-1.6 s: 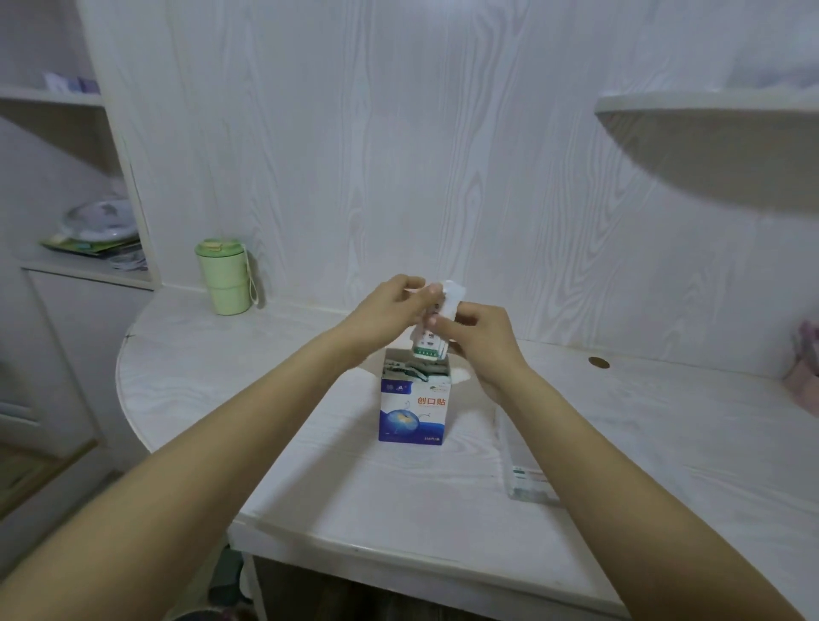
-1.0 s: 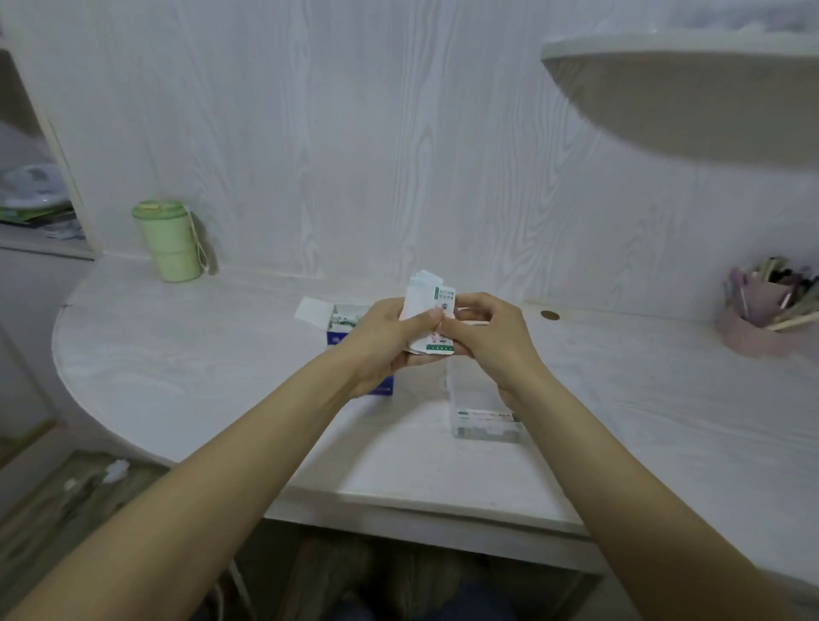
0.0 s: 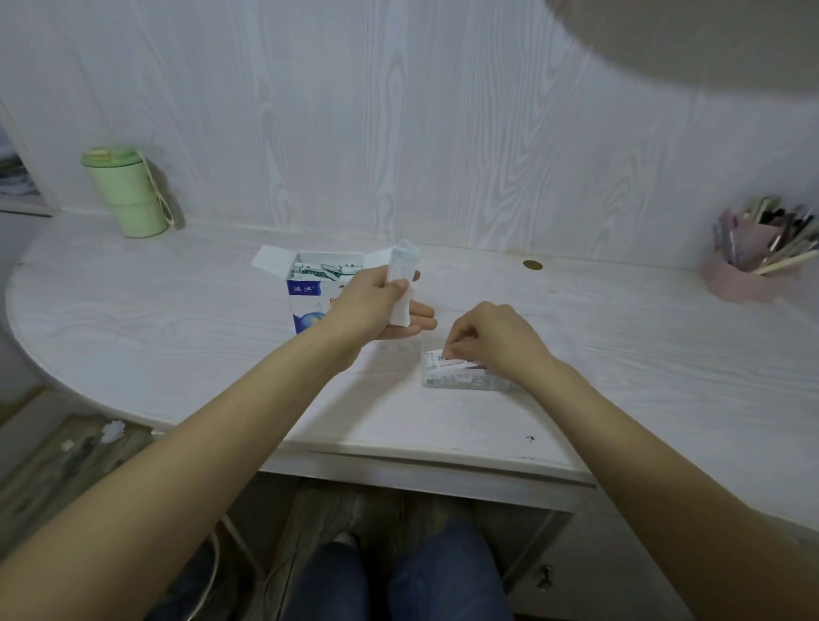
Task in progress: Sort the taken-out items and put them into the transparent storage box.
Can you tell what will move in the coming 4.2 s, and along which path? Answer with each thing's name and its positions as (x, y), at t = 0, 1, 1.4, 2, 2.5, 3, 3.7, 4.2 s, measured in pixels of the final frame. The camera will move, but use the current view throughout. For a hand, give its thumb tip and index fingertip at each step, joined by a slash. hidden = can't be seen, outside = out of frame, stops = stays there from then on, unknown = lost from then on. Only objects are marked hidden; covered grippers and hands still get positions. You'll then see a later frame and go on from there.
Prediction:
first bunch of wrapped bandages: (402, 282) (431, 295) (430, 294) (417, 275) (402, 287) (402, 286) (417, 295) (394, 282)
green and white wrapped bandage: hidden (445, 323) (437, 319) (455, 321) (455, 360) (448, 367) (458, 368) (458, 368)
green and white wrapped bandage: hidden hidden hidden hidden hidden hidden (447, 306) (464, 338)
left hand: (400, 279)/(418, 277) (445, 298)/(458, 311) (438, 299)/(454, 319) (414, 287)/(433, 298) (399, 294)/(418, 305) (403, 292)/(420, 304) (428, 294)/(441, 308) (408, 271)/(424, 284)
right hand: (444, 351)/(445, 354) (447, 295)/(450, 303) (451, 296)/(455, 300) (466, 326)/(465, 309) (470, 351)/(458, 346) (459, 356)/(450, 348) (473, 294)/(468, 300) (480, 335)/(478, 330)

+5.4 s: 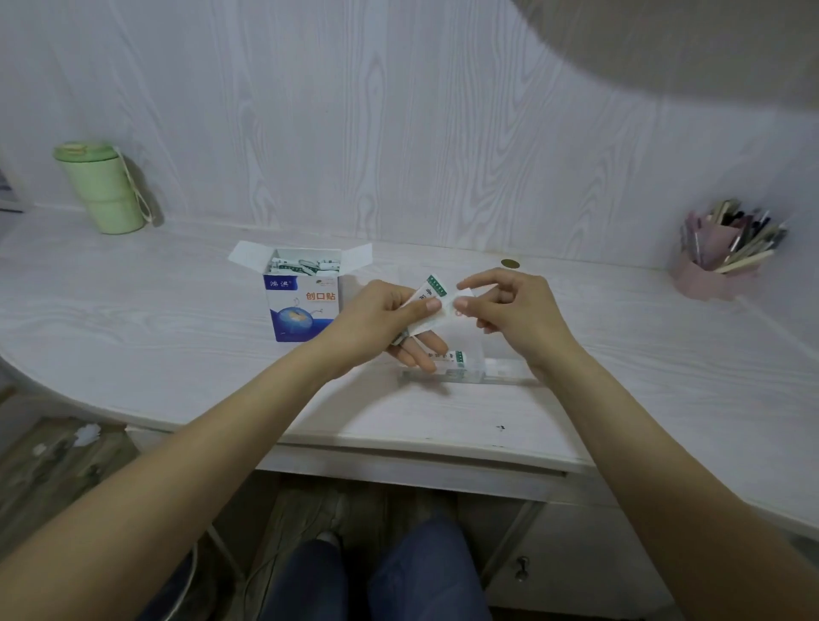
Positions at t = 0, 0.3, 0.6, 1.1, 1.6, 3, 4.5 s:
first bunch of wrapped bandages: (424, 297) (470, 298) (496, 306) (472, 298) (479, 299) (433, 354) (432, 359)
white and pale blue wrapped bandage: (440, 314) (498, 319) (533, 330) (522, 360) (514, 365) hidden hidden
left hand: (439, 300)/(448, 316) (484, 303)/(486, 317) (510, 322)/(502, 327) (474, 309)/(481, 321) (484, 307)/(490, 320) (414, 345)/(416, 343) (322, 246)/(329, 246)
right hand: (456, 302)/(459, 292) (516, 311)/(531, 315) (548, 322)/(557, 323) (542, 347)/(545, 348) (526, 355)/(533, 351) (452, 348)/(459, 349) (380, 245)/(378, 244)

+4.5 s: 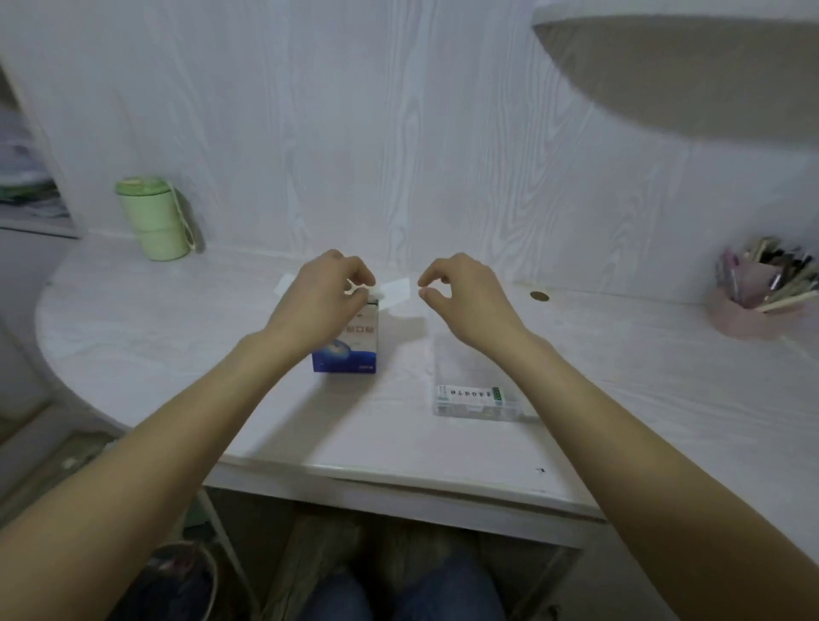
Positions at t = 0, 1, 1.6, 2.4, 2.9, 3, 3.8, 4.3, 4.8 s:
second bunch of wrapped bandages: hidden hidden hidden (362, 291) (371, 280) (374, 273) (446, 297) (442, 323) (426, 316)
left hand: (365, 282)/(372, 282) (338, 323)/(344, 287) (338, 324)/(341, 291) (337, 324)/(339, 294) (335, 324)/(342, 284) (349, 317)/(350, 264) (450, 279)/(461, 314) (454, 321)/(460, 324) (447, 332)/(442, 319)
right hand: (422, 283)/(419, 281) (375, 288)/(372, 295) (357, 297)/(357, 292) (367, 268)/(366, 268) (372, 272)/(366, 264) (376, 261)/(372, 253) (453, 286)/(462, 275) (476, 325)/(478, 303) (466, 336)/(471, 313)

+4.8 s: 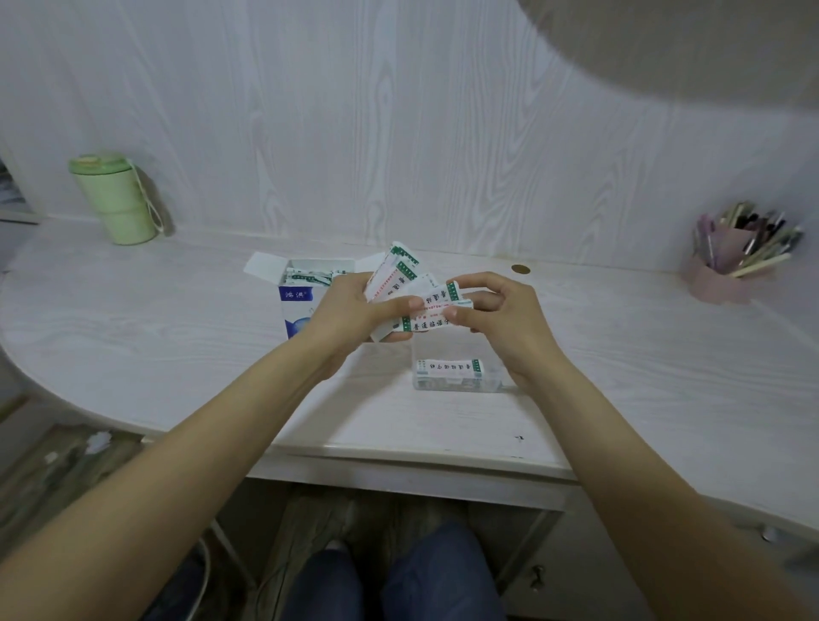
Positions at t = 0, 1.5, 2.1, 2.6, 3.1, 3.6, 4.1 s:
second bunch of wrapped bandages: (402, 289) (391, 276) (400, 282) (412, 280) (398, 273) (388, 269) (391, 268)
green and white wrapped bandage: (434, 316) (464, 350) (447, 366) stops
green and white wrapped bandage: hidden hidden hidden (431, 313) (456, 312) (446, 341) (437, 350)
left hand: (423, 305)/(417, 292) (412, 310)/(405, 292) (419, 316)/(413, 303) (436, 293)/(439, 292) (418, 288)/(409, 273) (402, 278)/(397, 264) (405, 279)/(402, 264)
right hand: (443, 309)/(447, 285) (473, 342)/(471, 341) (446, 361)/(451, 360) (451, 301)/(452, 292) (478, 290)/(476, 301) (460, 326)/(461, 322) (429, 322)/(450, 344)

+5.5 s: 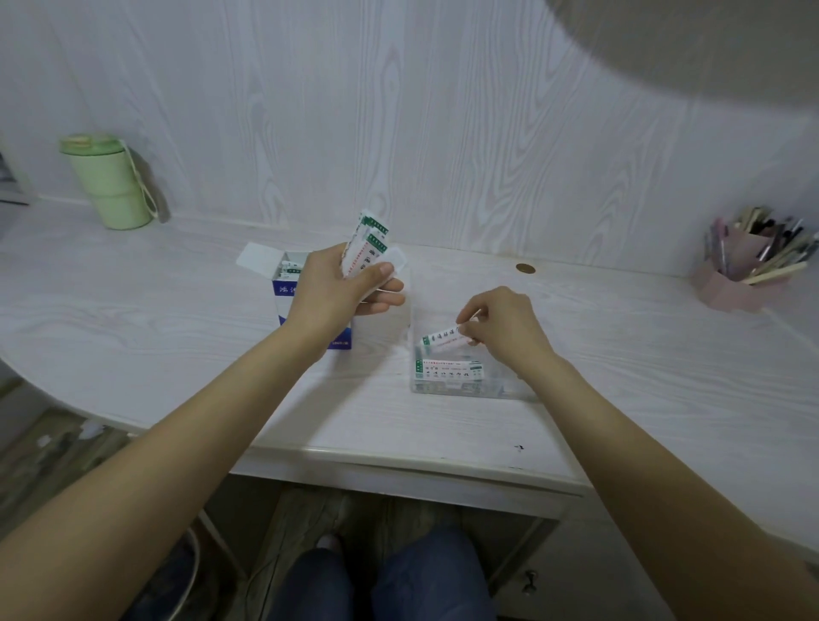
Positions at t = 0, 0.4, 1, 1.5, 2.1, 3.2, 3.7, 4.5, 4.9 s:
second bunch of wrapped bandages: (367, 251) (374, 254) (377, 254) (404, 263) (387, 254) (406, 274) (390, 265) (404, 279) (409, 271)
green and white wrapped bandage: hidden hidden hidden (416, 290) (448, 322) (445, 356) hidden hidden hidden
green and white wrapped bandage: hidden hidden hidden hidden hidden hidden (409, 301) (424, 312) (438, 310)
left hand: (387, 261)/(388, 255) (393, 266)/(393, 258) (397, 265)/(397, 259) (432, 292)/(430, 282) (407, 269)/(406, 267) (433, 297)/(433, 287) (414, 285)/(411, 273) (423, 295)/(429, 291) (429, 295)/(431, 289)
right hand: (463, 327)/(459, 327) (461, 337)/(444, 345) (430, 323)/(447, 352) (422, 277)/(420, 285) (460, 319)/(456, 314) (417, 280)/(422, 279) (425, 289)/(426, 277) (439, 300)/(437, 281) (454, 297)/(454, 289)

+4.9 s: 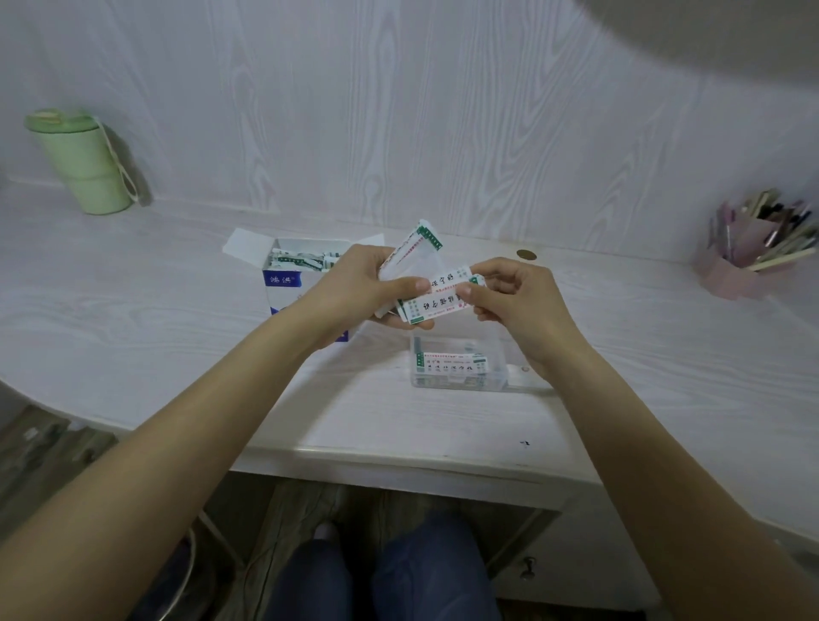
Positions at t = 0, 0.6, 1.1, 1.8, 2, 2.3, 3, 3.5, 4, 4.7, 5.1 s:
second bunch of wrapped bandages: (409, 260) (397, 251) (394, 250) (413, 273) (415, 268) (411, 269) (379, 253) (383, 251) (385, 251) (390, 245) (399, 260)
green and white wrapped bandage: (440, 301) (462, 303) (445, 345) (450, 344) (450, 344) (450, 344) (450, 344) hidden hidden hidden hidden
green and white wrapped bandage: hidden hidden hidden hidden (417, 297) (416, 306) (447, 284) (439, 330) (439, 338) (444, 338) (446, 341)
left hand: (431, 285)/(433, 278) (411, 273)/(414, 270) (409, 274)/(410, 273) (436, 283)/(437, 292) (419, 266)/(435, 289) (428, 280)/(433, 287) (391, 251)/(398, 257) (393, 250)/(401, 253) (395, 250)/(404, 255) (402, 246)/(411, 250) (419, 275)/(420, 271)
right hand: (458, 288)/(457, 278) (482, 295)/(478, 290) (449, 330)/(459, 316) (430, 285)/(434, 280) (437, 286)/(443, 275) (436, 286)/(442, 288) (475, 258)/(468, 272) (461, 327)/(445, 325) (448, 326)/(436, 330) (468, 314)/(474, 322) (442, 265)/(430, 260)

